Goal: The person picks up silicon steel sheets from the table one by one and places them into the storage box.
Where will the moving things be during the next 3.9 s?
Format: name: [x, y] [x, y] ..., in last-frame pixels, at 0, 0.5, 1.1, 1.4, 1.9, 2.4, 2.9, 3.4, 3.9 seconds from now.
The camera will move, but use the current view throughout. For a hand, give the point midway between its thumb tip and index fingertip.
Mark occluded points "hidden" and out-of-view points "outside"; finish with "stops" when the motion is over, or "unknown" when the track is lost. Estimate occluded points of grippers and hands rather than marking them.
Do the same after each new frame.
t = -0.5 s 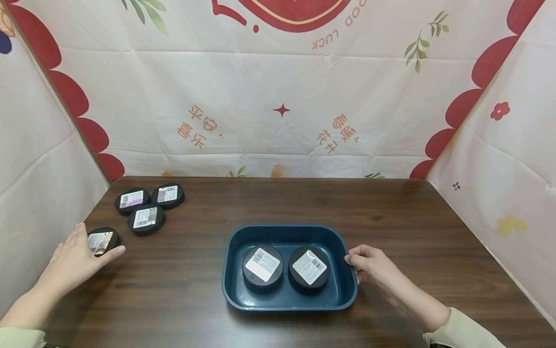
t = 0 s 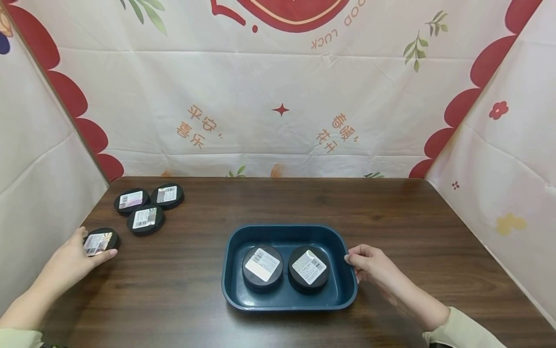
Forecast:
black round disc with white label: [100, 243] [99, 243] [98, 244] [101, 244] [102, 244] [101, 238] [112, 230] [125, 227] [147, 224]
left hand: [107, 237] [101, 239] [103, 242] [105, 245] [106, 245] [106, 241] [121, 232] [137, 226] [158, 223]

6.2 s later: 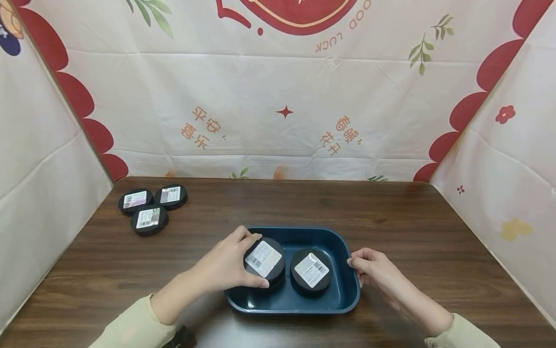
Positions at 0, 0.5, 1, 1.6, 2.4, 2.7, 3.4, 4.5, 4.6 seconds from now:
left hand: [274, 259] [275, 263] [276, 260] [275, 260] [275, 256] [275, 254] [269, 251] [230, 236] [225, 234]

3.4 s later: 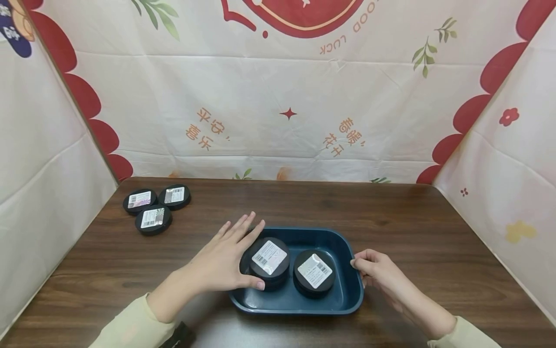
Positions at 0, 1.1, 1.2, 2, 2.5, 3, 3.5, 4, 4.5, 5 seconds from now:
left hand: [273, 251] [234, 236] [229, 234] [195, 222] [174, 215] [161, 212] [160, 213] [160, 217] [159, 219] [159, 222]

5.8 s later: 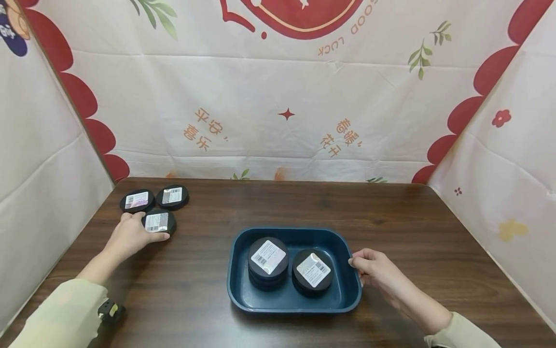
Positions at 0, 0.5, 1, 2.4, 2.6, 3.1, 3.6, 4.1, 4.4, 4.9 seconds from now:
black round disc with white and green label: [158, 223] [164, 219] [180, 215] [235, 223] [244, 226] [270, 237] [290, 244] [306, 251] [310, 256] [317, 261]
left hand: [163, 225] [172, 220] [187, 215] [246, 223] [255, 226] [278, 238] [298, 244] [312, 250] [316, 255] [324, 261]

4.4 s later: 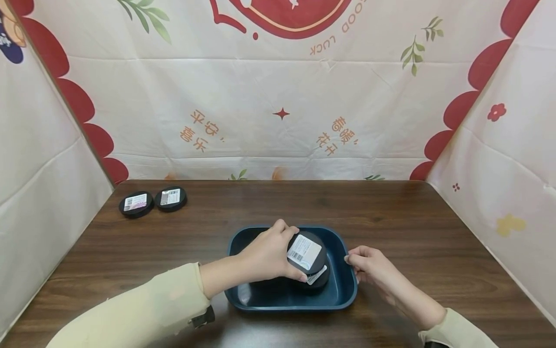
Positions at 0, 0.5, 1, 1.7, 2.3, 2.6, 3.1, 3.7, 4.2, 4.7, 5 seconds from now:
black round disc with white and green label: [305, 253] [312, 259] stops
left hand: [311, 252] [319, 258] [320, 264] [321, 261] [320, 259] [323, 253] [315, 241] [286, 228] [258, 210] [236, 207] [223, 207]

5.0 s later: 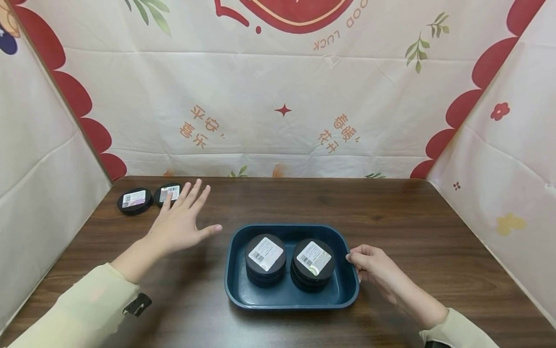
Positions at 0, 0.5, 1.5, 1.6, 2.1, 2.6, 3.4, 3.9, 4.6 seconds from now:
left hand: [224, 205] [204, 206] [166, 196] [162, 195] [151, 192] [148, 194] [141, 198] [143, 204] [138, 206]

